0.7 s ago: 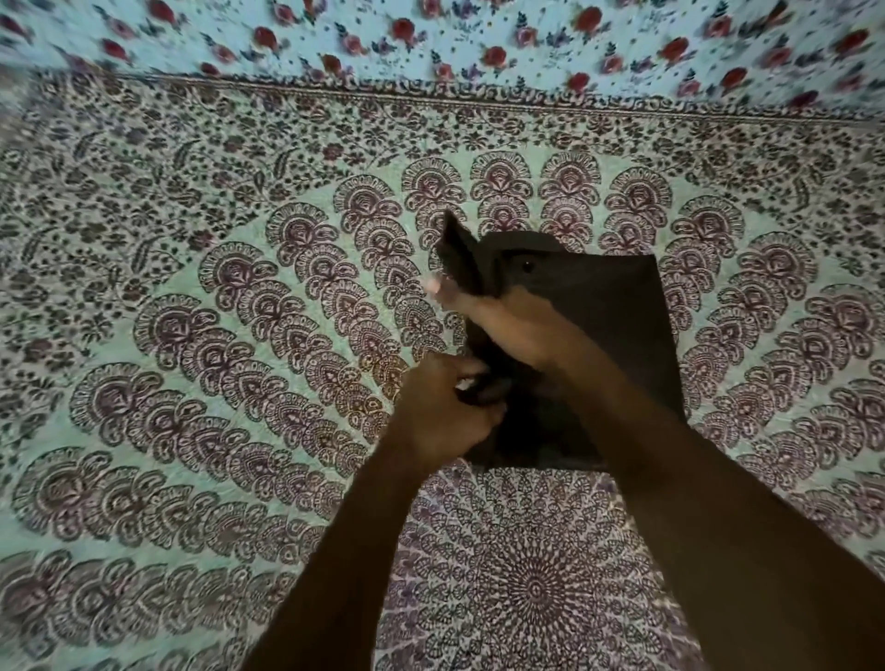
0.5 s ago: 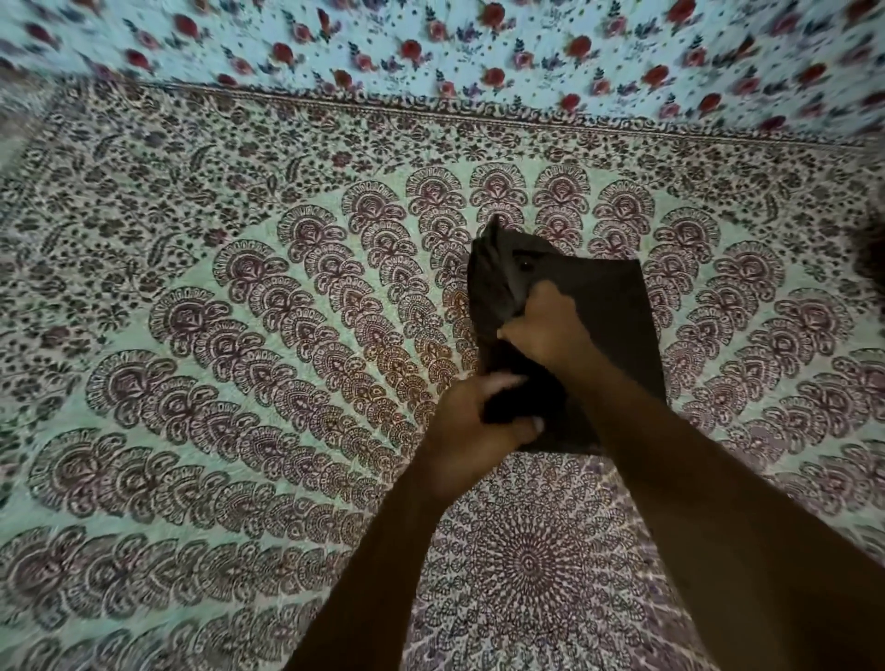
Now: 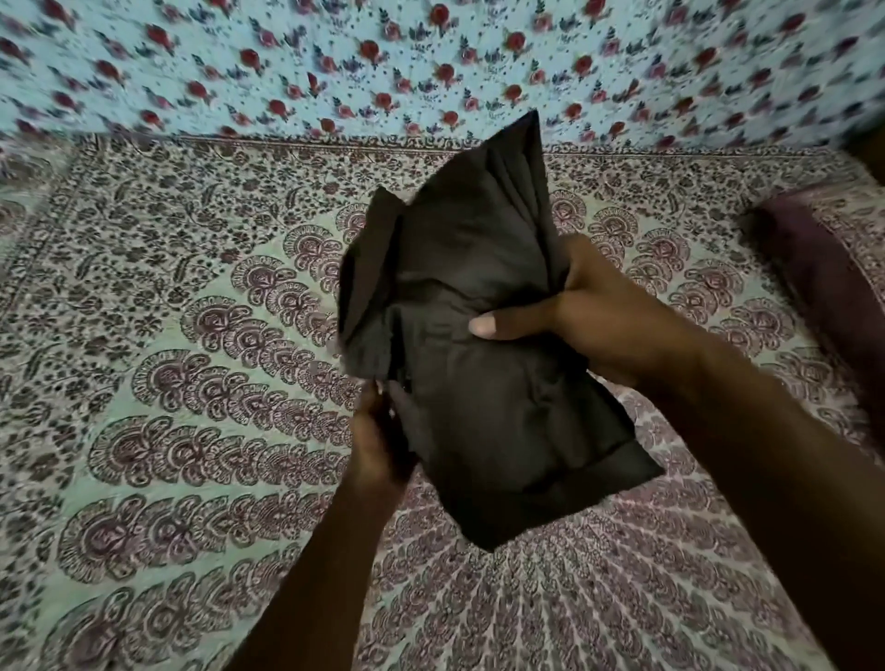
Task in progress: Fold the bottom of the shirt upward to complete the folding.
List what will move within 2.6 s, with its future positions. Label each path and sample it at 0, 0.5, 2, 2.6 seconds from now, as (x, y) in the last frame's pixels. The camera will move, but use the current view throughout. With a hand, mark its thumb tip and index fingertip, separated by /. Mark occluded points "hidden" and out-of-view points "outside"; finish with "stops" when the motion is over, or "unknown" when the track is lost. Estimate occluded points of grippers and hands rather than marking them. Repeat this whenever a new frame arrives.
dark brown collared shirt: (477, 346) (220, 650) outside outside
left hand: (376, 372)/(413, 370) outside/(172, 632) outside outside
right hand: (482, 335)/(465, 294) outside/(76, 648) outside outside

